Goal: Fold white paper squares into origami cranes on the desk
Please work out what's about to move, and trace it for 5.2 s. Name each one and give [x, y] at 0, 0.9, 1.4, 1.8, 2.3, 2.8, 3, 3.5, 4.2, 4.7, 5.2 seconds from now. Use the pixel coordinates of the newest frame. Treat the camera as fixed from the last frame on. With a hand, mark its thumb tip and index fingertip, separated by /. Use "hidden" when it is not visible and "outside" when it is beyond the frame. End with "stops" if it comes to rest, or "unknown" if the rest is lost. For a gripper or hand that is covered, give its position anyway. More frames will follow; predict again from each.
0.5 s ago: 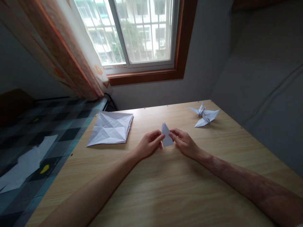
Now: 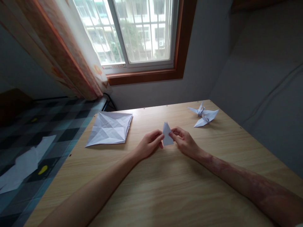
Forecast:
left hand: [166, 137]/[165, 141] [166, 138]/[166, 138] [166, 138]/[167, 136] [165, 137]/[166, 137] [166, 138]/[164, 136] [166, 139]/[163, 133] [166, 138]/[164, 138] [165, 137]/[162, 138] [168, 142]/[166, 139] [166, 138]/[167, 137] [167, 141]/[165, 133]
right hand: [169, 134]/[168, 134] [166, 140]/[164, 136] [168, 136]/[167, 137] [167, 137]/[168, 138] [167, 138]/[168, 137] [167, 139]/[170, 131] [167, 137]/[168, 133] [167, 137]/[170, 137] [168, 138]/[167, 138] [170, 136]/[169, 134] [170, 135]/[171, 134]

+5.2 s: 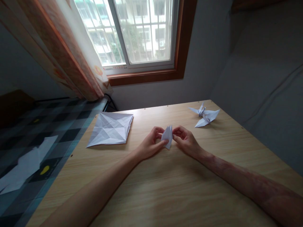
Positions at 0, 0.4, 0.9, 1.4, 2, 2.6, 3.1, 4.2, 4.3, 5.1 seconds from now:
left hand: [168, 141]/[165, 134] [169, 141]/[167, 141] [168, 141]/[166, 143] stops
right hand: [171, 135]/[172, 135] [172, 135]/[174, 128] [172, 135]/[172, 129] [172, 135]/[174, 132] [173, 134]/[174, 135] [173, 134]/[173, 134] [173, 137]/[176, 137] [173, 135]/[174, 136] stops

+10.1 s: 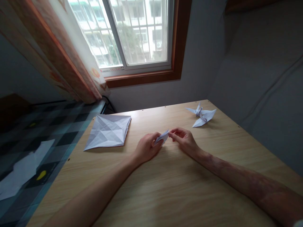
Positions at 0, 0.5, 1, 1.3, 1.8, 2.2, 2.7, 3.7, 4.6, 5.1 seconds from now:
white origami crane: [163, 136] [163, 138] [163, 139] [164, 140] [164, 138] [164, 137] [166, 138] [166, 142] [164, 138] [162, 134]
left hand: [162, 142]/[161, 143] [165, 142]/[164, 143] [164, 143]/[163, 144] [165, 144]/[164, 144] [166, 143]/[165, 149] [165, 141]/[165, 143] [164, 138]/[160, 142] [165, 144]/[160, 148] [161, 137]/[158, 143] [158, 133]/[158, 137]
right hand: [169, 134]/[169, 135] [171, 131]/[171, 136] [169, 133]/[169, 136] [170, 133]/[171, 137] [171, 132]/[172, 130] [169, 136]/[169, 136] [168, 142]/[167, 140] [169, 144]/[168, 142] [169, 136]/[175, 134] [167, 135]/[169, 133]

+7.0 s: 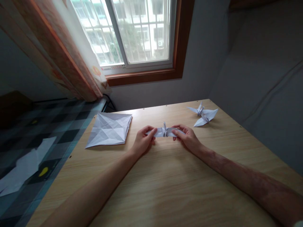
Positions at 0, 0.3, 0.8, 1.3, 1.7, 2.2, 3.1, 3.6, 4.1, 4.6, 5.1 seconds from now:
white origami crane: [165, 132] [165, 132] [164, 130] [162, 129] [178, 119] [189, 115] stops
creased white paper square: [110, 130] [110, 130] [110, 130] [110, 130] [110, 130] [110, 130] [105, 125] [112, 122] [150, 134] [161, 134] [160, 134]
left hand: [159, 129]/[156, 134] [158, 129]/[155, 134] [157, 129]/[154, 134] [155, 127]/[153, 131] [154, 127]/[154, 126] [158, 131]/[157, 130] [122, 137]/[120, 131] [112, 132]/[112, 132] [149, 152]/[151, 152] [156, 153]/[159, 153] [149, 151]/[152, 142]
right hand: [171, 130]/[171, 130] [173, 129]/[172, 129] [175, 128]/[172, 127] [173, 128]/[172, 127] [186, 123]/[187, 122] [193, 131]/[194, 128] [177, 144]/[169, 136] [177, 144]/[170, 135] [184, 139]/[174, 126] [182, 139]/[172, 139] [179, 141]/[175, 142]

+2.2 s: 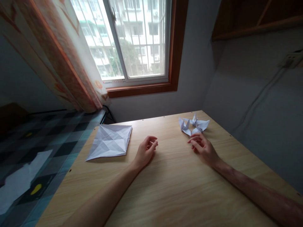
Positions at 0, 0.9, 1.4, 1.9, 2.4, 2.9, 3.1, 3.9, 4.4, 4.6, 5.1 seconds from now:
creased white paper square: [110, 141] [107, 136] [114, 134] [151, 145] [161, 145] [160, 144] [161, 145] stops
left hand: [158, 142]/[157, 141] [123, 148]/[121, 142] [113, 143]/[114, 143] [150, 163]/[151, 162] [157, 163]/[159, 164] [150, 162]/[153, 153] [151, 160]/[151, 152] [149, 151]/[145, 134] [153, 154]/[158, 145] [155, 156]/[159, 147] [153, 154]/[155, 152]
right hand: [190, 140]/[191, 138] [176, 154]/[169, 146] [176, 154]/[169, 145] [183, 149]/[172, 137] [180, 149]/[171, 149] [178, 151]/[174, 152] [179, 148]/[179, 151] [181, 145]/[183, 130] [175, 156]/[168, 145] [175, 156]/[168, 145] [177, 155]/[170, 145]

